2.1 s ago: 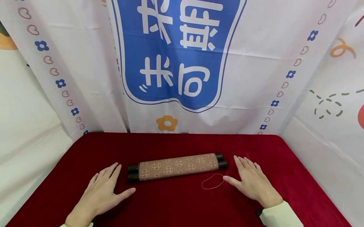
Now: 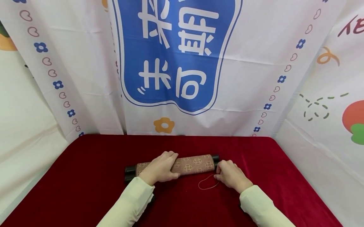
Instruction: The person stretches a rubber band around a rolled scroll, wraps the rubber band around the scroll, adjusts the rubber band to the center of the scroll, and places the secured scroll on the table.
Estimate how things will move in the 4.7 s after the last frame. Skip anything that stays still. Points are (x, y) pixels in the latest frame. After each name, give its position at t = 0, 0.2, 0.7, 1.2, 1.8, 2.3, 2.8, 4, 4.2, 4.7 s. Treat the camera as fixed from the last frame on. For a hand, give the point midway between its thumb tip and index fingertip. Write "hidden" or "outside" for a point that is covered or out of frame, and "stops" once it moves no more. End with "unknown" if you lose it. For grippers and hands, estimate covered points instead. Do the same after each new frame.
brown patterned rolled scroll: (172, 168) (172, 168) (172, 168) (171, 168) (164, 171) (155, 177) (156, 183) (156, 183) (158, 183) (160, 184)
thin tan rubber band: (208, 182) (208, 182) (208, 182) (208, 183) (217, 179) (216, 175) (216, 173) (209, 175) stops
left hand: (173, 164) (178, 165) (187, 165) (189, 164) (185, 161) (178, 165) (178, 175) (179, 174) (181, 174) (183, 176)
right hand: (211, 176) (212, 176) (212, 178) (212, 178) (216, 172) (216, 169) (212, 166) (204, 176) (202, 177) (201, 167)

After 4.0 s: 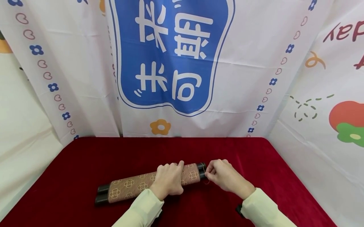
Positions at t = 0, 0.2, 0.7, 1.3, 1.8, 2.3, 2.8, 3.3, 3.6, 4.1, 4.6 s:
brown patterned rolled scroll: (154, 183) (155, 184) (157, 185) (159, 187) (158, 184) (159, 186) (159, 186) (155, 179) (143, 170) (144, 169) (159, 173)
thin tan rubber band: (205, 175) (203, 175) (204, 176) (204, 177) (199, 175) (200, 173) (196, 163) (198, 170) (196, 175) (199, 166) (196, 172)
left hand: (176, 174) (178, 174) (180, 177) (181, 181) (180, 176) (181, 177) (189, 177) (183, 161) (171, 151) (180, 152) (194, 156)
right hand: (201, 176) (198, 177) (198, 167) (195, 168) (196, 172) (193, 165) (190, 156) (194, 180) (201, 211) (204, 192) (183, 196)

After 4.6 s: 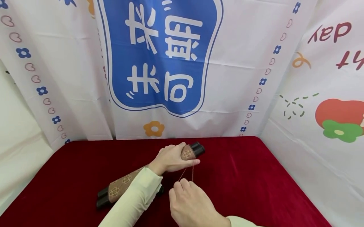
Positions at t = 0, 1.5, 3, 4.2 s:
brown patterned rolled scroll: (152, 174) (155, 182) stops
thin tan rubber band: (189, 172) (199, 170) hidden hidden
left hand: (187, 157) (192, 176) (186, 175) (192, 172)
right hand: (176, 196) (195, 159) stops

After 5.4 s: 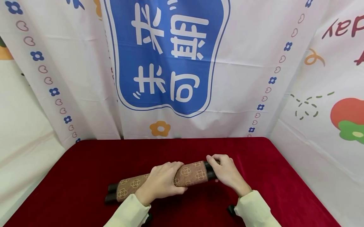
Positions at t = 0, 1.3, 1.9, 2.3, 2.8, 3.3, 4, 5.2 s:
brown patterned rolled scroll: (162, 181) (162, 181) (163, 181) (163, 181) (163, 181) (164, 181) (164, 180) (170, 167)
left hand: (181, 177) (184, 177) (181, 177) (167, 179) (172, 180) (170, 178) (161, 183) (166, 169)

